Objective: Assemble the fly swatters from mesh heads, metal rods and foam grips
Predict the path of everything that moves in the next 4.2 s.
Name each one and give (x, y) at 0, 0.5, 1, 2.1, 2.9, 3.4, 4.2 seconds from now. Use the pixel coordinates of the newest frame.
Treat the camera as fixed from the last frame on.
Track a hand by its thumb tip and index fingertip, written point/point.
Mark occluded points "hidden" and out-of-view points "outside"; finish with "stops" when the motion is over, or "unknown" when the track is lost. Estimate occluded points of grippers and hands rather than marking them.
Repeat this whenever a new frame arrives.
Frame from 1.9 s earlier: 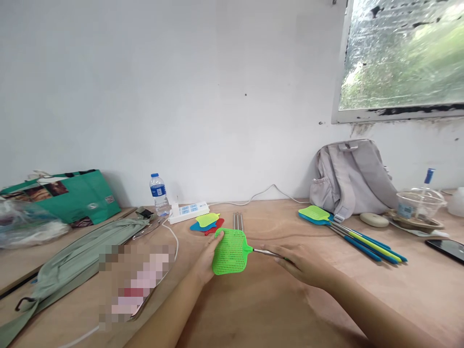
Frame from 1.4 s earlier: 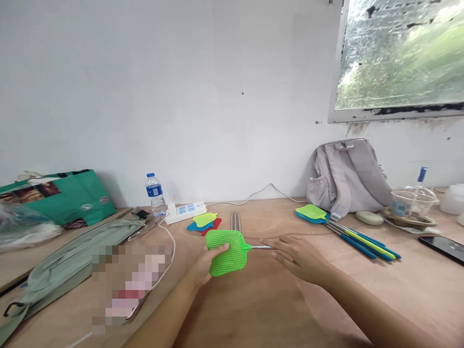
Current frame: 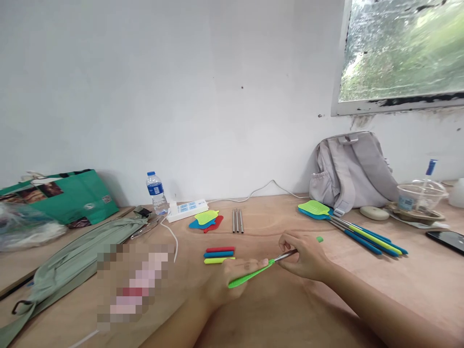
green fly swatter: (268, 265) (271, 264) (258, 253) (250, 235) (328, 213) stops
left hand: (250, 276)/(271, 266) (263, 275)/(276, 262) (250, 259)/(248, 252) (217, 229)/(209, 222) (207, 232)/(203, 230) (207, 234)/(205, 232) (219, 247)/(222, 253)
right hand: (283, 260)/(285, 253) (296, 257)/(289, 253) (297, 245)/(306, 251) (293, 236)/(289, 234) (351, 222)/(353, 220) (259, 253)/(252, 249) (249, 236)/(250, 234)

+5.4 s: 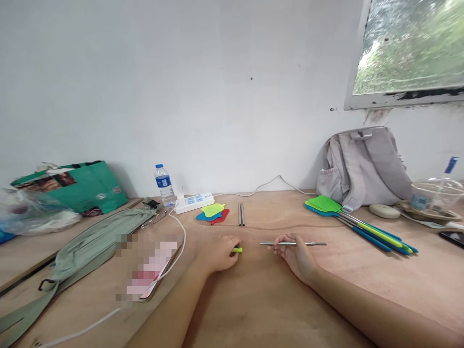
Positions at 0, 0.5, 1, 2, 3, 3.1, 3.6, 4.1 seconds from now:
yellow foam grip: (236, 250) (241, 260) (254, 259) (258, 252) (254, 246) (254, 248) (257, 252) (268, 242)
metal rod: (293, 244) (290, 244) (291, 243) (299, 248) (284, 240) (284, 243) (285, 247) (300, 236)
left hand: (235, 254)/(240, 254) (244, 263)/(248, 263) (262, 260)/(267, 260) (264, 256)/(262, 244) (259, 249)/(250, 243) (260, 250)/(251, 244) (263, 254)/(254, 253) (225, 226)/(227, 224)
right hand: (285, 233)/(279, 244) (281, 238)/(284, 243) (282, 240)/(286, 242) (276, 239)/(287, 263) (281, 229)/(288, 248) (280, 232)/(291, 248) (281, 237)/(294, 255) (283, 235)/(294, 249)

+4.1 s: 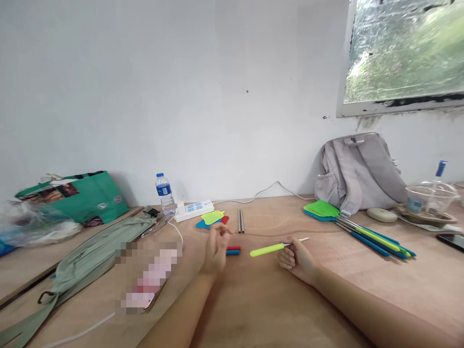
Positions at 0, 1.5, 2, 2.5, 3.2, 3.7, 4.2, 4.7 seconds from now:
yellow mesh head: (212, 217) (214, 218) (227, 233) (234, 240) (238, 242) stops
yellow foam grip: (267, 249) (292, 265) (296, 261) (298, 244) (298, 247) (301, 243) stops
metal rod: (294, 242) (284, 233) (283, 221) (271, 236) (272, 243) stops
left hand: (224, 234)/(227, 231) (206, 222)/(209, 220) (222, 225)/(220, 218) (229, 228)/(227, 223) (234, 231)/(233, 225) (235, 231)/(235, 226) (235, 232)/(235, 226) (239, 239)/(239, 232)
right hand: (282, 242)/(294, 256) (280, 239)/(286, 244) (285, 232)/(286, 233) (287, 243)/(279, 240) (286, 248)/(278, 248) (290, 243)/(284, 243) (288, 244)/(284, 245) (290, 245)/(285, 247)

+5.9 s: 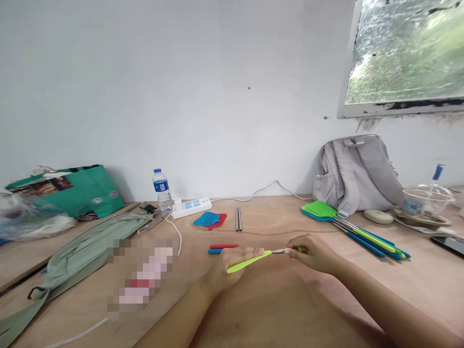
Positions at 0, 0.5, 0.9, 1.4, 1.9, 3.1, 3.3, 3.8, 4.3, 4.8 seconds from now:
yellow mesh head: (246, 262) (242, 236) (292, 203) (308, 212) stops
yellow foam grip: (301, 249) (299, 246) (337, 225) (359, 237) (383, 249) (365, 249) stops
metal rod: (278, 251) (278, 243) (317, 215) (334, 222) (333, 226) stops
blue foam grip: (215, 251) (215, 251) (215, 251) (215, 251) (215, 251) (215, 251) (215, 251) (227, 252) (232, 257) (253, 256)
metal rod: (240, 219) (240, 219) (240, 219) (240, 219) (240, 219) (240, 219) (233, 219) (246, 230) (273, 242) (288, 236)
left hand: (248, 262)/(264, 255) (238, 240)/(233, 225) (197, 229)/(194, 226) (204, 231)/(202, 230) (209, 233)/(208, 230) (215, 241)/(222, 243) (218, 245)/(224, 246) (227, 256)/(232, 252) (238, 261)/(239, 259) (258, 258)/(261, 257)
right hand: (285, 251)/(296, 261) (291, 250)/(288, 248) (327, 222)/(329, 223) (336, 227)/(341, 222) (335, 231)/(336, 221) (246, 233)/(240, 227) (247, 233)/(241, 229) (258, 243)/(260, 243) (275, 242)/(281, 243) (273, 244)/(280, 239)

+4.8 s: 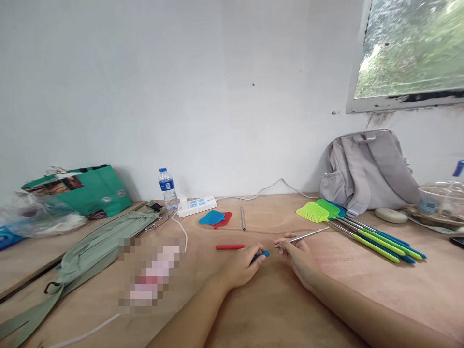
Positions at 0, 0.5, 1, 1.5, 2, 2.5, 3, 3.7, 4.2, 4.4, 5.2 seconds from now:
blue mesh head: (212, 218) (212, 218) (212, 218) (212, 218) (212, 218) (212, 218) (213, 216) (214, 215) (209, 216) (210, 217) (227, 223)
blue foam grip: (260, 255) (255, 254) (257, 257) (271, 270) (276, 268) (273, 258) (276, 257) (281, 258) (312, 265) (311, 265) (296, 238)
metal rod: (302, 237) (294, 239) (298, 251) (303, 261) (305, 260) (302, 239) (302, 238) (301, 235) (285, 234) (290, 227) (275, 226)
left hand: (264, 256)/(268, 256) (265, 254)/(273, 252) (265, 260)/(266, 249) (272, 271)/(281, 264) (275, 269)/(279, 267) (208, 222)/(207, 217) (216, 229)/(214, 216) (207, 223)/(211, 217) (199, 216)/(200, 216) (202, 214)/(203, 220) (223, 215)/(228, 210)
right hand: (279, 242)/(286, 238) (275, 252)/(280, 248) (280, 241)/(268, 249) (277, 254)/(274, 273) (275, 253)/(269, 272) (284, 229)/(276, 252) (283, 228)/(277, 251) (280, 233)/(284, 246) (282, 233)/(288, 242) (288, 230)/(291, 237) (285, 238)/(277, 227)

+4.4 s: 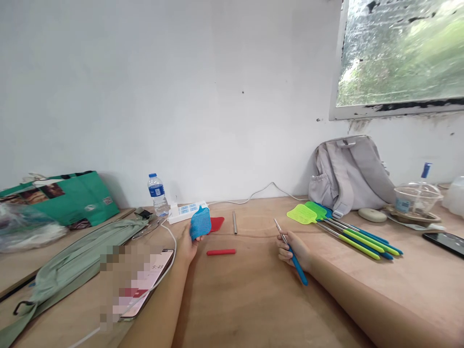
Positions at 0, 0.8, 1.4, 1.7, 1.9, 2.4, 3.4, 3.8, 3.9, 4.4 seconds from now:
blue mesh head: (201, 223) (217, 229) (227, 238) (232, 241) (237, 243) (251, 250) (264, 271) (247, 247) (245, 247) (257, 258)
blue foam grip: (298, 267) (284, 241) (302, 240) (313, 239) (312, 240) (312, 242) (310, 237) (293, 239) (294, 238) (299, 243)
metal rod: (280, 230) (265, 230) (259, 238) (266, 238) (270, 241) (280, 248) (288, 253) (279, 241) (278, 241) (289, 249)
left hand: (193, 221)/(194, 227) (214, 221)/(219, 216) (226, 228)/(228, 226) (232, 236)/(239, 230) (239, 242)/(249, 232) (260, 256)/(266, 243) (266, 276)/(284, 259) (253, 247)/(250, 245) (252, 246)/(249, 241) (266, 258)/(262, 248)
right hand: (278, 233)/(282, 240) (275, 241)/(268, 231) (273, 247)/(262, 238) (279, 243)/(270, 239) (282, 245)/(273, 241) (285, 251)/(279, 250) (285, 254)/(290, 256) (290, 243)/(292, 245) (293, 240)/(294, 243) (294, 247)/(300, 247)

